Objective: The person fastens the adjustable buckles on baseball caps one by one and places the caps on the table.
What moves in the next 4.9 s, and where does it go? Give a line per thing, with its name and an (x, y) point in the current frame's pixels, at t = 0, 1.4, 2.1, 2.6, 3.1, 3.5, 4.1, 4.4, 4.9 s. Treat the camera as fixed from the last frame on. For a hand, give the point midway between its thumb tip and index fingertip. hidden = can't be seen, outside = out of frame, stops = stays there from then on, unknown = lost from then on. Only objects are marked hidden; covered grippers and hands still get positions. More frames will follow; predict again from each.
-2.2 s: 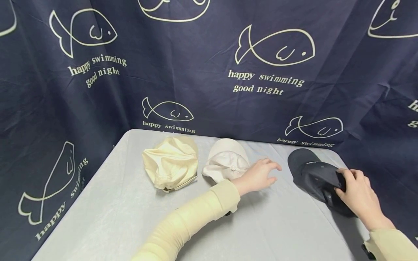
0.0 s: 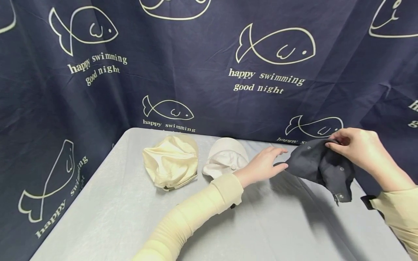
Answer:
black baseball cap: (320, 165) (301, 168) (281, 175) (260, 180) (247, 181) (240, 181) (236, 177) (233, 173) (229, 168)
left hand: (292, 158) (283, 147) (261, 155) (243, 163) (232, 163) (226, 160) (223, 155) (220, 153) (217, 149)
right hand: (335, 143) (313, 139) (290, 146) (267, 154) (254, 155) (250, 155) (254, 154) (257, 159) (259, 177)

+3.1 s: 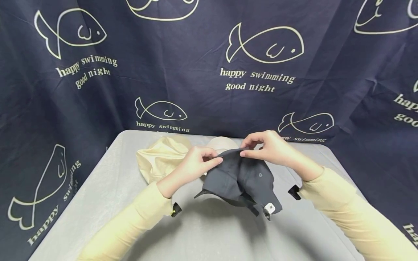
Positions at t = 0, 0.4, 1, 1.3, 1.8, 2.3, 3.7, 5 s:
black baseball cap: (239, 179) (232, 179) (228, 175) (226, 172) (222, 167) (222, 167) (220, 167) (222, 170)
left hand: (224, 162) (219, 160) (216, 154) (213, 152) (210, 148) (210, 148) (207, 152) (233, 162)
right hand: (245, 153) (242, 153) (246, 153) (249, 157) (250, 175) (250, 181) (256, 168) (253, 166)

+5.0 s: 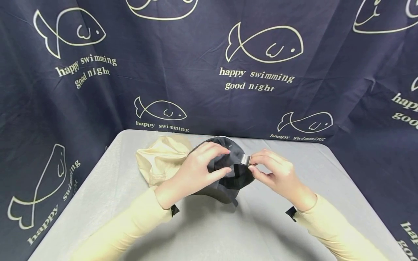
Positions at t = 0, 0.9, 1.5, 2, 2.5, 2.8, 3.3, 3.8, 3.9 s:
black baseball cap: (222, 170) (221, 174) (221, 177) stops
right hand: (253, 166) (248, 167) (252, 166) (246, 163) (245, 168) (245, 170) stops

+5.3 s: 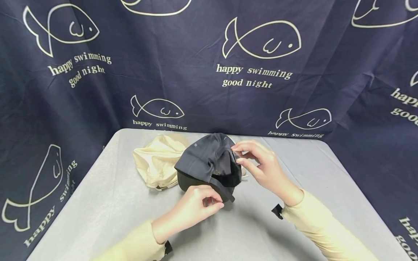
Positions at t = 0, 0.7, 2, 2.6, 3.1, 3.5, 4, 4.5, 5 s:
black baseball cap: (209, 164) (210, 164) (211, 162) (214, 162) (216, 164) stops
left hand: (226, 205) (231, 202) (224, 190) (222, 177) (220, 164) (217, 155) stops

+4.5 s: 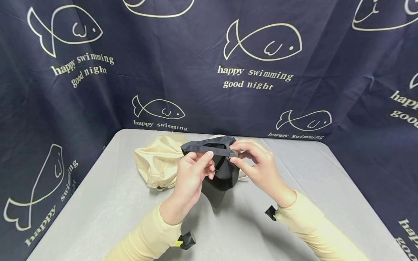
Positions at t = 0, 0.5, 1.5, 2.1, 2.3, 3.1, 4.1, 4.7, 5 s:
left hand: (215, 156) (215, 158) (220, 161) (223, 162) (223, 166) (221, 161) (228, 160) stops
right hand: (235, 155) (234, 156) (230, 157) (229, 158) stops

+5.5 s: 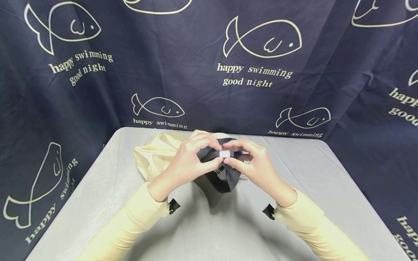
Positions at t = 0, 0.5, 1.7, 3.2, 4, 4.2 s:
black baseball cap: (217, 173) (217, 172) (216, 170) (209, 165) stops
left hand: (224, 155) (225, 154) (221, 152) (212, 147) (212, 144) (212, 144)
right hand: (229, 155) (234, 154) (238, 154) (253, 151) (246, 142) (240, 141)

